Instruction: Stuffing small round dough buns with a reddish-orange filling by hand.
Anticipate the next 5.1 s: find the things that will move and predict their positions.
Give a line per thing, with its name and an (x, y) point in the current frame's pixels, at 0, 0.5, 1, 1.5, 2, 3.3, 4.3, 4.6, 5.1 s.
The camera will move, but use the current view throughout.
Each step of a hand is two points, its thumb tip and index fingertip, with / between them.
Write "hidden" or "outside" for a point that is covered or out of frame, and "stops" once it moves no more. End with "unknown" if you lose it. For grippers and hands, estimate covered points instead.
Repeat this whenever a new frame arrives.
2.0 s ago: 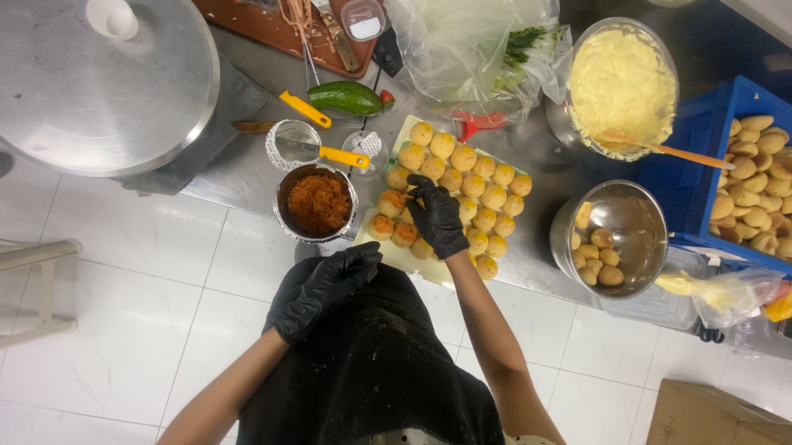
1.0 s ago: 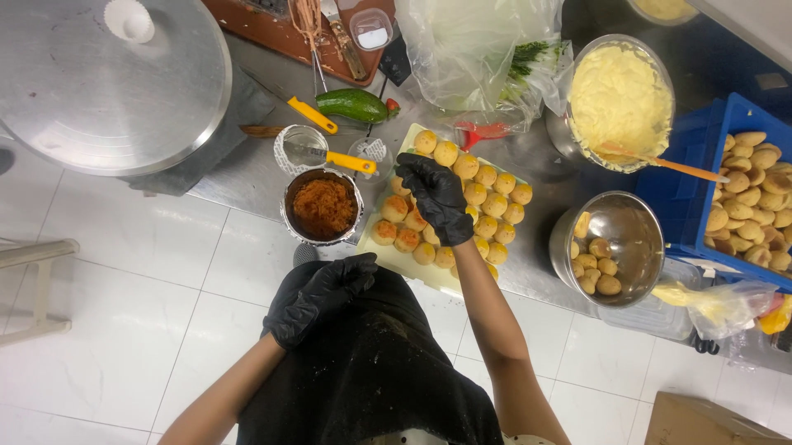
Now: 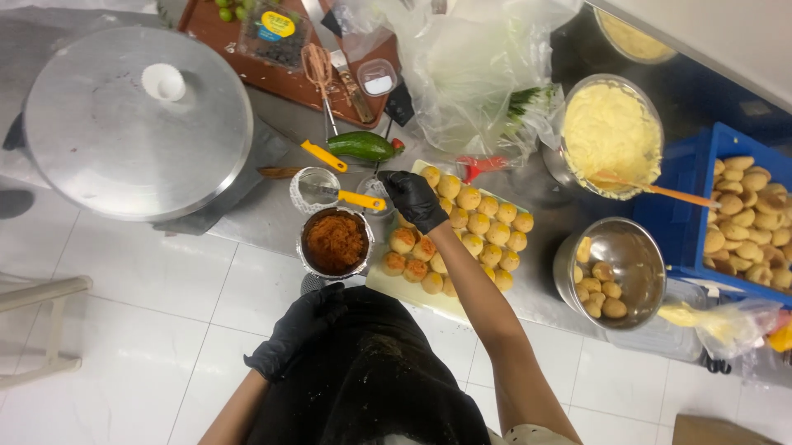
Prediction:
left hand: (331, 308)/(338, 288) (370, 312)/(380, 299) (349, 304)/(355, 302) (340, 306)/(345, 306) (351, 306)/(355, 308) (340, 314)/(343, 303) (335, 311)/(338, 308) (327, 313)/(333, 304) (355, 309)/(364, 291)
right hand: (387, 185)/(382, 177) (486, 255)/(491, 239) (418, 239)/(417, 228) (411, 232)/(413, 233) (419, 239)/(416, 232) (421, 238)/(421, 230) (423, 237)/(421, 233) (414, 231)/(415, 222) (355, 243)/(351, 237)

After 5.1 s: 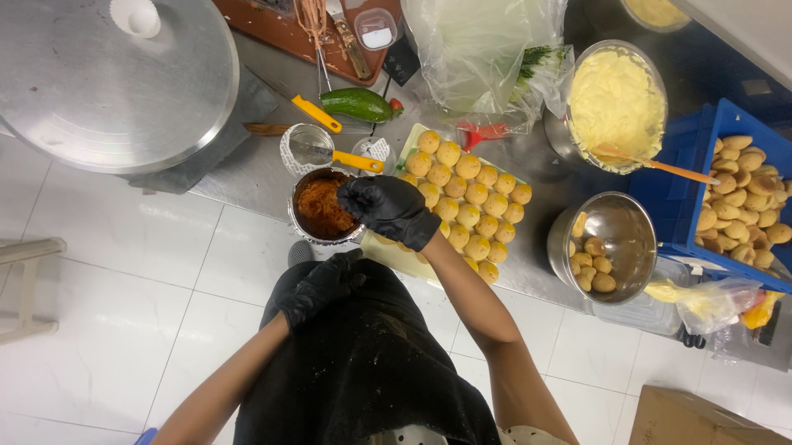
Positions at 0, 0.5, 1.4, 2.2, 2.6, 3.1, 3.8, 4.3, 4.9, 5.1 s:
pinch of orange filling: hidden hidden hidden (329, 219) (330, 220) (328, 225) (336, 220) (406, 247) (447, 227) (443, 228)
left hand: (346, 275)/(355, 258) (378, 238)/(371, 224) (383, 247)/(385, 233) (335, 229)/(339, 211) (327, 219)/(336, 213) (334, 219)/(342, 210) (330, 225)/(340, 212) (378, 262)/(392, 239) (385, 262)/(397, 243) (378, 264)/(390, 241)
right hand: (348, 205)/(344, 198) (322, 209)/(310, 196) (325, 204)/(313, 189) (348, 229)/(332, 204) (346, 237)/(336, 214) (345, 242)/(347, 210) (341, 244)/(343, 200) (405, 259)/(407, 231) (449, 234)/(450, 215) (444, 232)/(445, 214)

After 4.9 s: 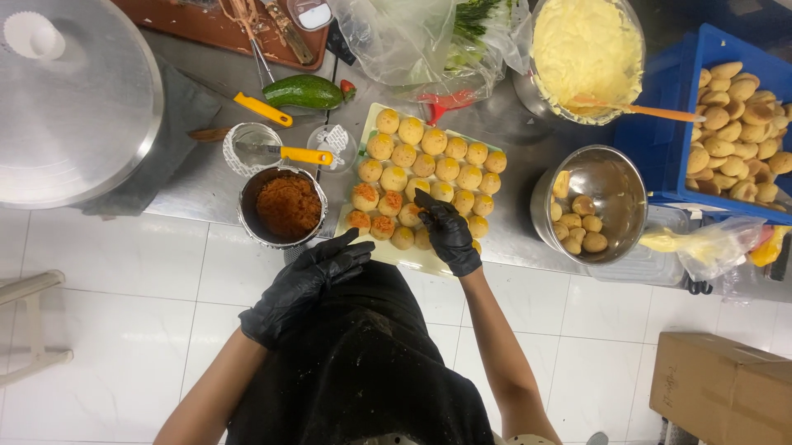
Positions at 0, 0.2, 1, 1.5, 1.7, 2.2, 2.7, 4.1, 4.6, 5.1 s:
pinch of orange filling: hidden hidden hidden hidden (280, 214) (293, 217) (278, 216) (265, 224) (284, 224) hidden
left hand: (347, 258)/(361, 236) (339, 261)/(352, 235) (273, 239)/(283, 216) (218, 237)/(221, 211) (204, 248)/(209, 221) (296, 224)/(294, 200) (293, 220)/(290, 201) (269, 223)/(281, 203) (276, 229)/(286, 215) (316, 251)/(322, 233)
right hand: (420, 217)/(419, 197) (416, 215)/(415, 196) (427, 206)/(432, 179) (280, 216)/(274, 201) (286, 213)/(280, 200) (306, 211)/(291, 193) (314, 224)/(279, 194) (271, 249)/(253, 209) (305, 242)/(279, 213) (323, 256)/(307, 236)

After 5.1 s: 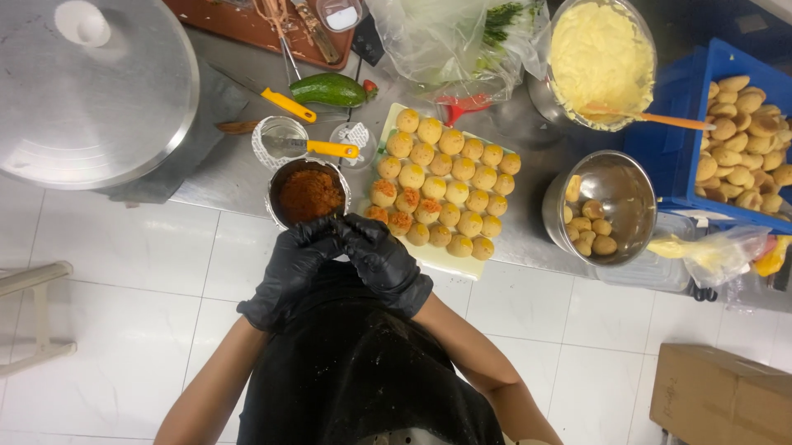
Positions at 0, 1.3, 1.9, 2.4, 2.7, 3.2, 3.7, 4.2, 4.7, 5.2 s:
pinch of orange filling: hidden hidden hidden hidden hidden (306, 200) (320, 193) (317, 192) (311, 199) (304, 200)
left hand: (339, 241)/(345, 225) (368, 257)/(375, 235) (342, 238)/(351, 218) (301, 227)/(310, 203) (248, 208)/(254, 186) (246, 229)/(250, 200) (315, 205)/(318, 193) (312, 195)/(314, 186) (313, 208)/(312, 194) (303, 209)/(300, 197)
right hand: (347, 246)/(333, 226) (433, 232)/(430, 216) (421, 237)/(425, 220) (427, 236)/(428, 222) (349, 221)/(339, 200) (311, 203)/(305, 187) (339, 211)/(316, 182) (333, 208)/(327, 178) (328, 213)/(327, 182) (329, 221)/(323, 189)

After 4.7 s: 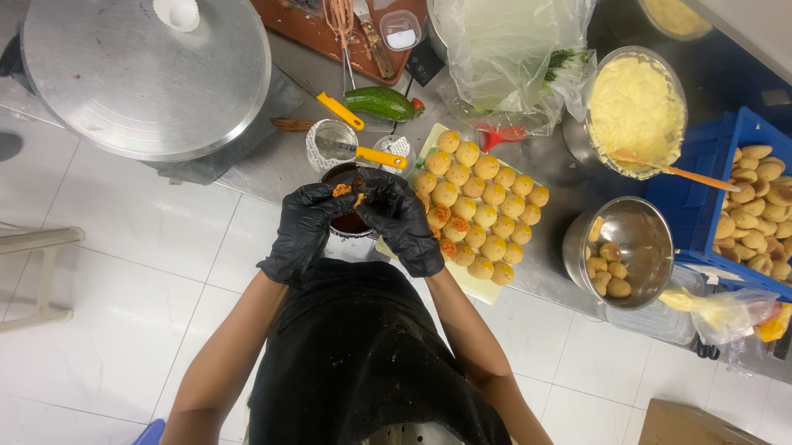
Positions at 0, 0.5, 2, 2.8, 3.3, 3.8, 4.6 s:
pinch of orange filling: (348, 193) (340, 193) hidden hidden hidden (479, 218) (479, 217)
left hand: (349, 202)/(348, 188) (339, 201)/(336, 190) (406, 262)/(414, 250) (414, 253)/(423, 242) (416, 260)/(427, 241) (407, 255)/(419, 238) (406, 248)/(418, 235)
right hand: (361, 209)/(366, 178) (360, 216)/(361, 185) (413, 271)/(414, 242) (479, 234)/(485, 217) (486, 231)/(482, 213) (485, 231)/(481, 219) (469, 227)/(481, 206)

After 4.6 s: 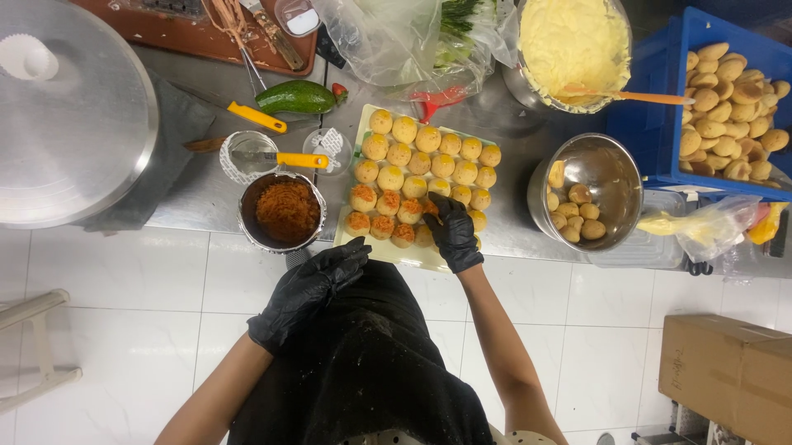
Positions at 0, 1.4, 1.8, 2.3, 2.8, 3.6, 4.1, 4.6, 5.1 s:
pinch of orange filling: (429, 208) (429, 226) stops
left hand: (343, 268)/(357, 248) (185, 245)/(203, 216) (162, 267)/(175, 236) (182, 261)/(197, 232) (278, 235)/(274, 216) (274, 235)/(271, 203) (266, 226)/(267, 206) (266, 229)/(266, 214) (278, 232)/(278, 218)
right hand: (425, 218)/(431, 194) (320, 236)/(306, 218) (279, 217)/(268, 208) (286, 218)/(277, 210) (295, 219)/(283, 210) (303, 218)/(293, 200) (281, 246)/(266, 212) (284, 239)/(271, 203) (303, 238)/(296, 217)

